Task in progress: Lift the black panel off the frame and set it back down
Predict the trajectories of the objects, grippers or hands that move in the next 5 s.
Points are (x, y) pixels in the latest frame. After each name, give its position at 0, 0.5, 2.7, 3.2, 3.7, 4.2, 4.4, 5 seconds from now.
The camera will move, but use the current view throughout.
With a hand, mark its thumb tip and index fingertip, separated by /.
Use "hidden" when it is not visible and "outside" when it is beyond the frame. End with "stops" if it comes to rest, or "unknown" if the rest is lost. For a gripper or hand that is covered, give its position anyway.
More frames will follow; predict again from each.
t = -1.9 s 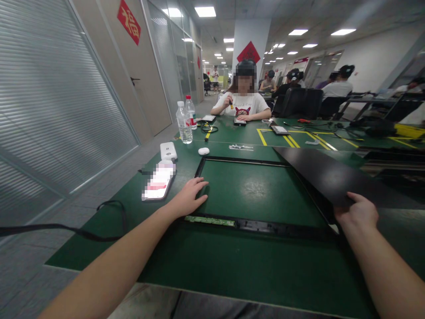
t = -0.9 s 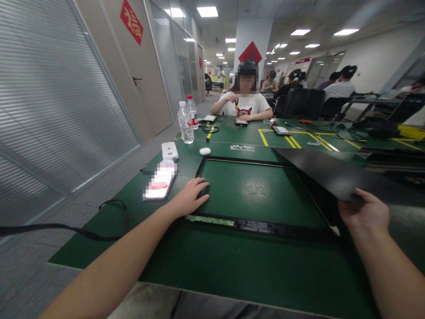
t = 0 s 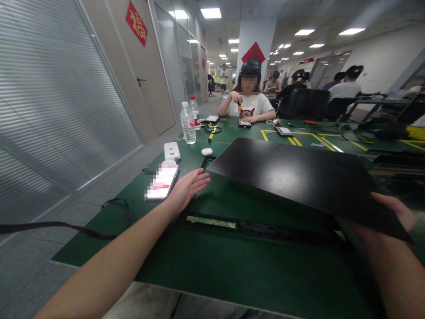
black flat panel: (300, 177) (282, 182) (251, 182) (251, 182) (253, 185) stops
left hand: (198, 170)/(204, 170) (200, 174)/(207, 170) (200, 179)/(205, 166) (200, 180)/(205, 167) stops

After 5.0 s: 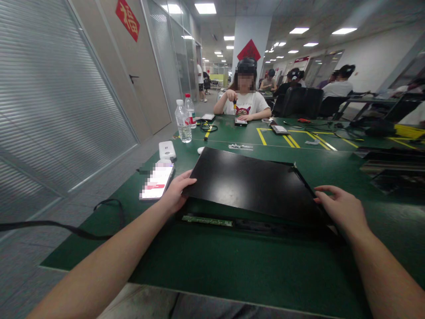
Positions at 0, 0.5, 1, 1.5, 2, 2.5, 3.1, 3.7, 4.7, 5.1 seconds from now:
left hand: (198, 180)/(203, 171) (199, 182)/(203, 168) (199, 182)/(202, 168) (199, 183)/(201, 169) (197, 173)/(200, 170) (199, 179)/(200, 173) (203, 190)/(198, 186) (202, 192)/(198, 187) (199, 190)/(198, 184) (198, 190)/(198, 183)

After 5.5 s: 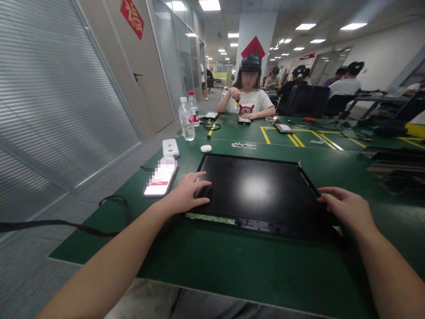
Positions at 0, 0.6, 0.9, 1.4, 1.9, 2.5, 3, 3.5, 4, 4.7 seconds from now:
left hand: (207, 200)/(210, 187) (206, 211)/(215, 206) (208, 211)/(216, 210) (211, 200)/(216, 197) (195, 186)/(197, 184) (200, 181)/(206, 174) (199, 178)/(200, 168) (201, 178)/(201, 170) (205, 175)/(205, 169) (203, 174)/(208, 169)

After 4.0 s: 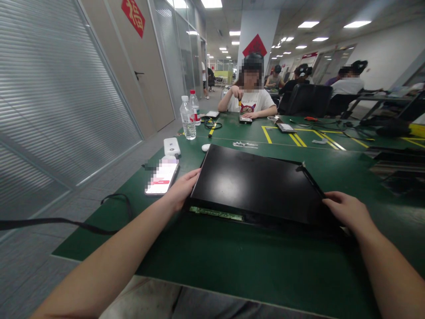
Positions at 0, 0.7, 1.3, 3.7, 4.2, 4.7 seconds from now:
black flat panel: (258, 182) (258, 182) (258, 183) (323, 170) hidden hidden
left hand: (206, 174)/(207, 168) (204, 174)/(209, 168) (209, 180)/(209, 167) (204, 185)/(206, 175) (199, 183)/(204, 178) (195, 184)/(202, 178)
right hand: (323, 199)/(321, 198) (324, 200)/(321, 197) (324, 199)/(321, 197) (378, 194)/(383, 187) unknown

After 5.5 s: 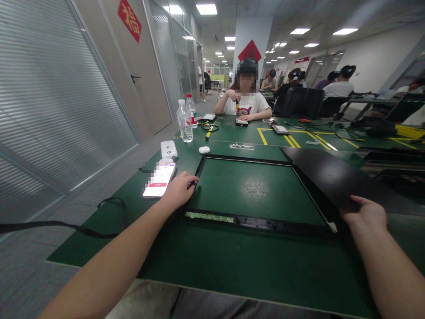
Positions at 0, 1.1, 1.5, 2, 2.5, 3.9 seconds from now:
black flat panel: (342, 177) (338, 174) (327, 167) (295, 172) (269, 182) (249, 184)
left hand: (193, 186)/(200, 183) (190, 187)/(200, 182) (191, 189)/(201, 179) (192, 167)/(201, 168) (194, 173)/(202, 164) (197, 178)/(203, 167)
right hand: (347, 201)/(357, 195) (350, 194)/(364, 191) (350, 189)/(360, 183) (355, 187)/(351, 188) unknown

